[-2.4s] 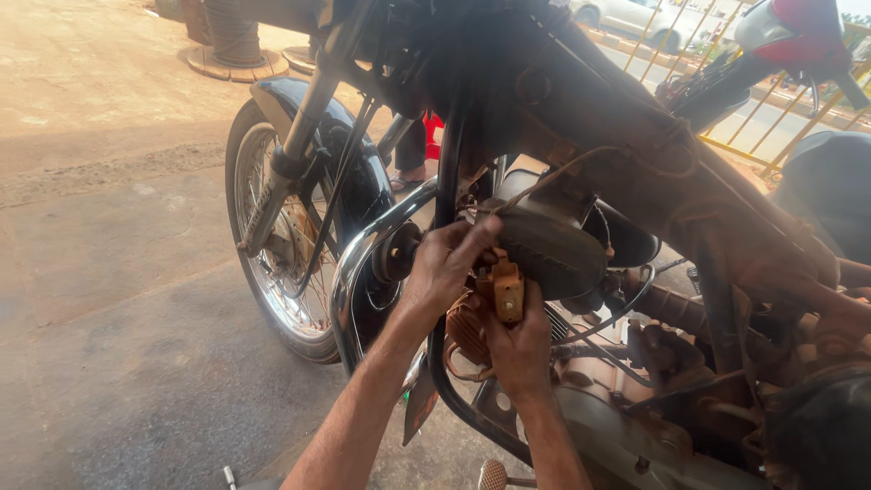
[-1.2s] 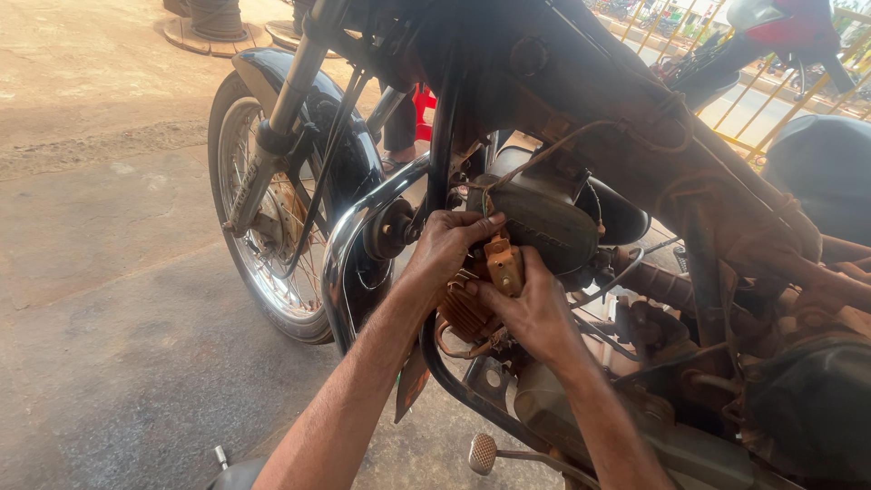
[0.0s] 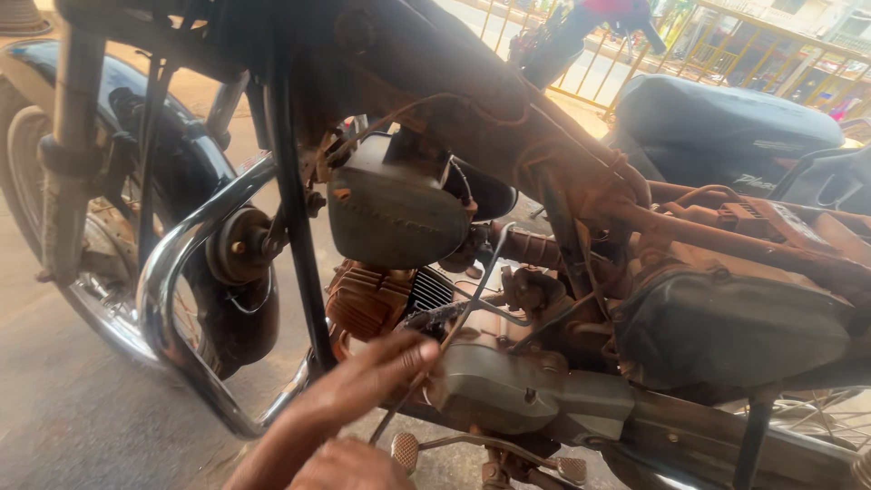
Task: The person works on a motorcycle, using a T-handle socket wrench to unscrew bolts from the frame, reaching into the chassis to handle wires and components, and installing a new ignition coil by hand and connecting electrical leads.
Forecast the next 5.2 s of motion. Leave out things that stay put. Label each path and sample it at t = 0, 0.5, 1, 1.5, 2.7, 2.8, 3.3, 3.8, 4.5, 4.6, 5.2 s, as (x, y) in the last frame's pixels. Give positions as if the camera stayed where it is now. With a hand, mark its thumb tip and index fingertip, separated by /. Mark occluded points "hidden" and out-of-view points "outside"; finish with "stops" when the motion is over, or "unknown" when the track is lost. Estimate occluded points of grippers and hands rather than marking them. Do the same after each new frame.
rusty old ignition coil with lead: hidden hidden hidden outside (380, 438) (381, 437) (385, 458) (386, 483) stops
new black ignition coil with brass bracket and cable: hidden hidden hidden outside outside outside outside outside (404, 463) (426, 451) (568, 446)
left hand: (430, 334)/(437, 346) (521, 280)/(533, 261) (521, 269)/(536, 243) outside outside outside (356, 483)/(352, 484) outside outside/(322, 482) outside outside

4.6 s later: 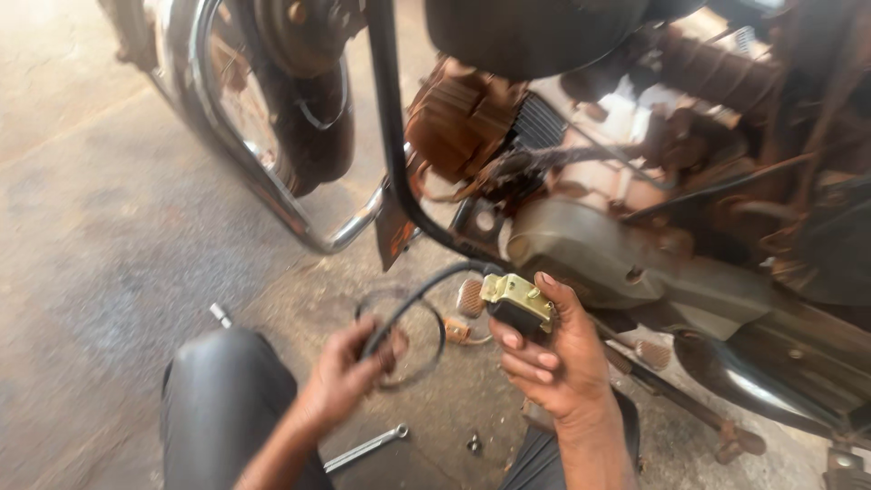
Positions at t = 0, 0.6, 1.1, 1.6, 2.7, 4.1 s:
new black ignition coil with brass bracket and cable: (517, 304) (729, 336) hidden hidden hidden outside
left hand: (398, 345)/(398, 344) (365, 346)/(368, 336) (477, 387)/(484, 254) (512, 230)/(509, 162) outside outside
right hand: (545, 277)/(502, 295) (768, 308)/(639, 301) (557, 353)/(511, 291) (588, 195)/(551, 179) (533, 343)/(524, 308) (593, 0)/outside

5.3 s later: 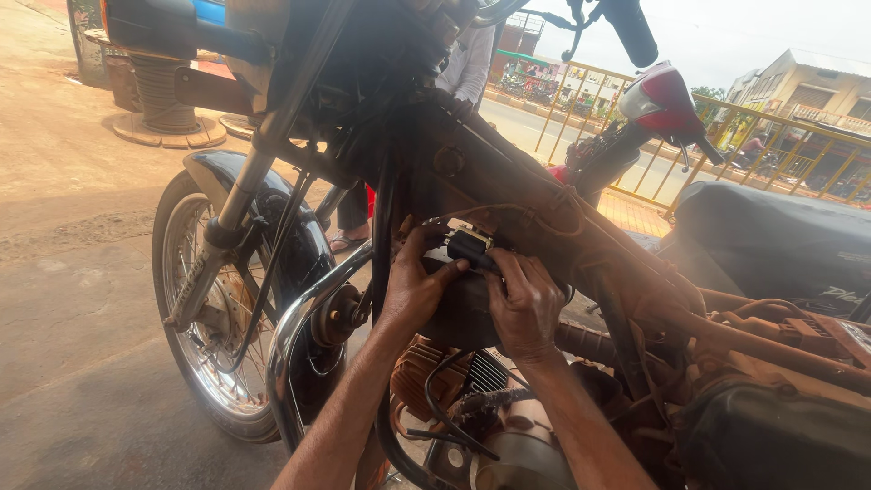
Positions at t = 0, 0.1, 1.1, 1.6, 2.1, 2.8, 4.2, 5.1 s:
new black ignition coil with brass bracket and cable: (470, 244) (471, 244) (379, 352) (393, 311) (405, 318) (409, 325) (412, 295) (416, 293)
left hand: (468, 265)/(448, 235) (468, 263)/(449, 232) (384, 341)/(395, 332) (396, 303)/(400, 301) (405, 317)/(413, 305) (411, 335)/(421, 311) (423, 306)/(401, 276) (427, 301)/(410, 271)
right hand: (488, 270)/(492, 253) (489, 269)/(493, 252) (426, 392)/(430, 353) (435, 222)/(426, 211) (424, 249)/(415, 241) (425, 263)/(418, 243) (420, 261)/(417, 251) (422, 267)/(420, 261)

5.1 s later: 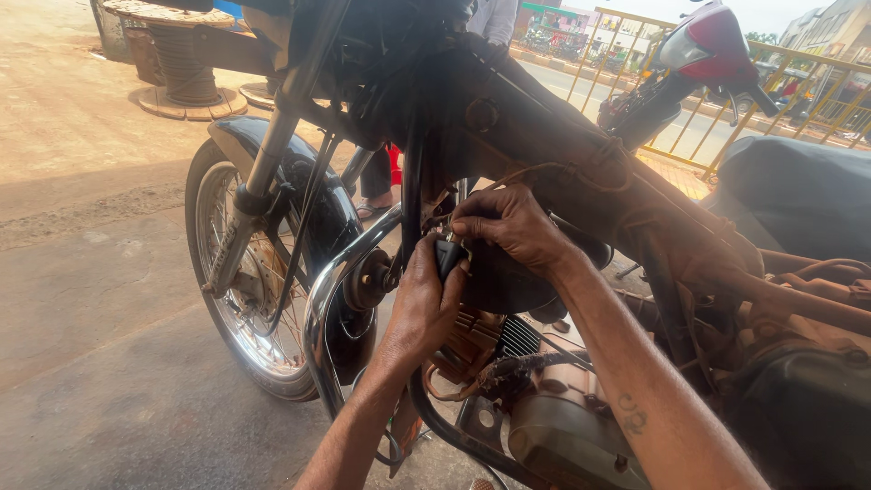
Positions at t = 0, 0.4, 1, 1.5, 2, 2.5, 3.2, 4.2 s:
new black ignition coil with brass bracket and cable: (449, 256) (447, 254) (436, 254) (429, 258) (421, 254) (439, 266) (440, 267) (445, 261)
left hand: (461, 263)/(442, 234) (462, 260)/(445, 233) (444, 266)/(423, 233) (443, 276)/(425, 245) (441, 260)/(424, 246) (448, 281)/(425, 252) (444, 289)/(421, 251) (456, 261)/(430, 239)
right hand: (455, 229)/(452, 223) (453, 234)/(451, 227) (465, 230)/(461, 219) (480, 231)/(472, 212) (473, 231)/(461, 222) (464, 219)/(449, 201) (451, 232)/(443, 230) (446, 222)/(442, 226)

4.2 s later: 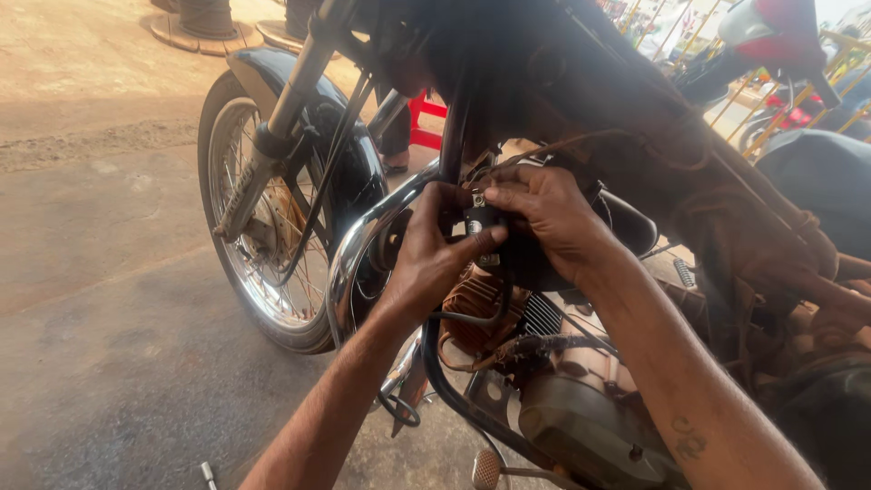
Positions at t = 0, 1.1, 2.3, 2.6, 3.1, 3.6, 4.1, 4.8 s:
new black ignition coil with brass bracket and cable: (485, 231) (491, 253) (484, 239) (481, 238) stops
left hand: (499, 233)/(469, 205) (469, 214)/(457, 185) (508, 237)/(482, 231) (502, 234)/(482, 227) (496, 232)/(480, 220) (501, 239)/(478, 222) (505, 246)/(480, 221) (500, 247)/(480, 223)
right hand: (492, 188)/(485, 193) (490, 212)/(475, 197) (484, 199)/(482, 191) (483, 199)/(481, 190) (482, 204)/(478, 194) (486, 207)/(480, 203) (486, 212)/(485, 209) (487, 220)/(487, 215)

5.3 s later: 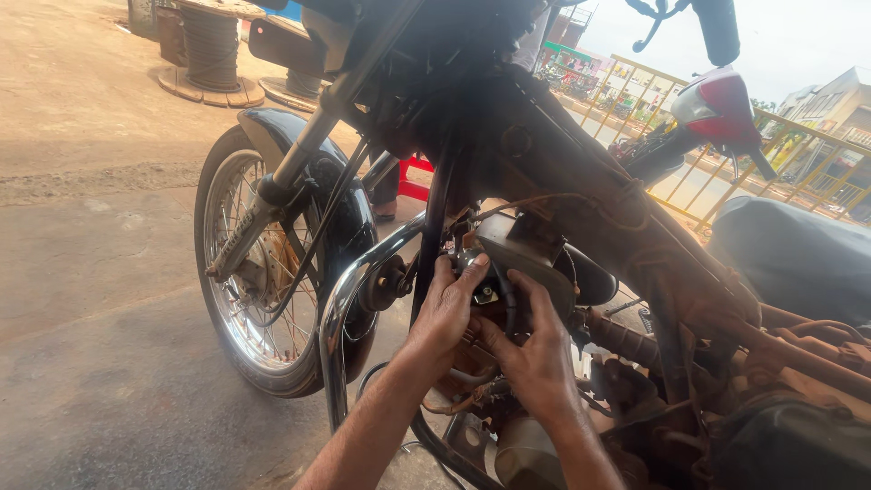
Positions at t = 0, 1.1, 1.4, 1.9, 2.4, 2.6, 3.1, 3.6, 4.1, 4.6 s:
new black ignition coil with brass bracket and cable: (480, 282) (526, 245) (523, 263) (527, 232) (534, 232) (527, 238) (528, 229) stops
left hand: (479, 260)/(480, 260) (502, 237)/(501, 245) (498, 245)/(505, 251) (511, 234)/(495, 216) (486, 238)/(481, 233) (506, 243)/(492, 212) (503, 241)/(509, 208) (512, 233)/(500, 203) stops
right hand: (492, 312)/(508, 273) (562, 245)/(559, 228) (553, 268)/(542, 249) (541, 254)/(556, 242) (555, 255)/(562, 235) (548, 260)/(553, 247) (548, 255)/(555, 237) (542, 261)/(563, 232) (542, 255)/(559, 228) (582, 316)/(591, 295)

